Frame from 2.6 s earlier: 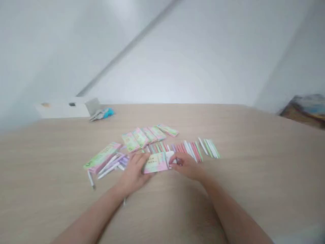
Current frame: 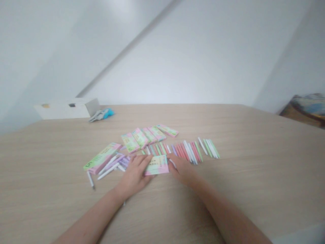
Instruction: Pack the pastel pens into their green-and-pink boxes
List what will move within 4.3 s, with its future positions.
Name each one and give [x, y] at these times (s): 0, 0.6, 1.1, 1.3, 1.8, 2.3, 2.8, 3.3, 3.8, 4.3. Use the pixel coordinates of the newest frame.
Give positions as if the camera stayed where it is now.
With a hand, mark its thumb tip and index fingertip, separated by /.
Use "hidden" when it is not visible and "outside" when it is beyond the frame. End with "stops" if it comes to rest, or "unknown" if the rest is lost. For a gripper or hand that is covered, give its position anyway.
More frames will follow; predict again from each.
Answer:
right hand: [170, 163]/[165, 160] [173, 169]/[167, 152] [171, 167]/[165, 153] [172, 163]/[164, 153] [170, 161]/[165, 154] [169, 162]/[163, 152] [168, 164]/[163, 150] [168, 161]/[163, 150] [166, 159]/[161, 153] [166, 159]/[161, 162]

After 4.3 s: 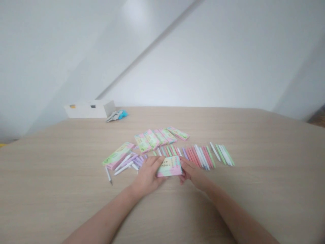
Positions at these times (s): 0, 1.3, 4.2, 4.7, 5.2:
green-and-pink pen box: [168, 167] [131, 150] [112, 153] stops
green-and-pink pen box: [143, 142] [143, 142] [123, 146] [121, 145] [123, 147]
white pen: [108, 175] hidden [63, 198] [99, 198] [129, 176]
left hand: [166, 176]/[166, 158] [135, 157]/[131, 143] [112, 142]/[116, 140] [112, 142]/[115, 140] [118, 146]/[120, 140]
right hand: [179, 162]/[173, 164] [153, 146]/[151, 151] [80, 223]/[91, 205] [107, 201]/[110, 198] [135, 185]/[136, 186]

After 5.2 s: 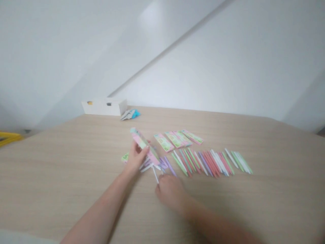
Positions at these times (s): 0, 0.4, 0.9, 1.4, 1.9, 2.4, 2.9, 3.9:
green-and-pink pen box: [145, 147] [156, 148] [160, 148] [160, 148] [164, 154] [166, 159] [164, 158] [162, 153]
purple pen: [171, 167] [171, 167] [172, 165] [183, 164] [194, 165] [204, 155] [200, 156] [173, 179]
left hand: [148, 147]/[146, 141] [161, 159]/[156, 141] [161, 160]/[155, 143] [159, 159]/[154, 142] [160, 164]/[159, 148] [163, 168]/[164, 151] [161, 166]/[162, 150] [158, 161]/[158, 146]
right hand: [160, 185]/[160, 186] [172, 168]/[173, 167] [174, 171]/[174, 172] [180, 171]/[180, 165] [189, 163]/[188, 164] [204, 155]/[201, 154] [198, 157]/[195, 157] [179, 175]/[175, 172]

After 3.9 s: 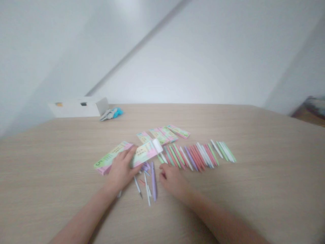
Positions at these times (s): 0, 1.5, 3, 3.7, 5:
green-and-pink pen box: [144, 153] [145, 153] [148, 162] stops
pink pen: [169, 157] [170, 160] [179, 157] [172, 159] [165, 162]
left hand: [140, 163]/[138, 147] [140, 163]/[138, 147] [145, 171]/[147, 153] stops
right hand: [163, 174]/[159, 171] [173, 163]/[175, 164] [171, 159]/[170, 159] [179, 155]/[177, 156] [172, 165]/[168, 159]

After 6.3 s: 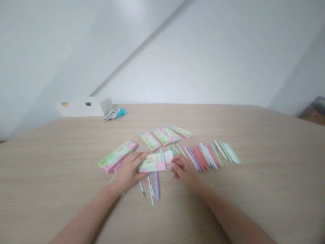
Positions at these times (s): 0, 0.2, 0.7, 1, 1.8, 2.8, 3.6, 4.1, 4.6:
pink pen: hidden hidden hidden hidden [186, 160] hidden [181, 156] [176, 159] [170, 159]
right hand: [172, 164]/[172, 164] [170, 167]/[168, 167] [190, 151]/[188, 151] [190, 155]/[189, 156] [185, 160]/[185, 160] unknown

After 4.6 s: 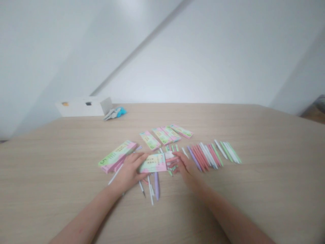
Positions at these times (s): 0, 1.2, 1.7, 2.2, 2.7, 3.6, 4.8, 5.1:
pink pen: hidden hidden hidden hidden [192, 155] [186, 148] [186, 159] [181, 158]
right hand: [177, 159]/[173, 155] [189, 151]/[186, 150] [183, 160]/[179, 158] [182, 160]/[178, 159] [186, 159]/[184, 160] [184, 154]/[184, 147] [181, 156]/[174, 157] [177, 156]/[177, 155]

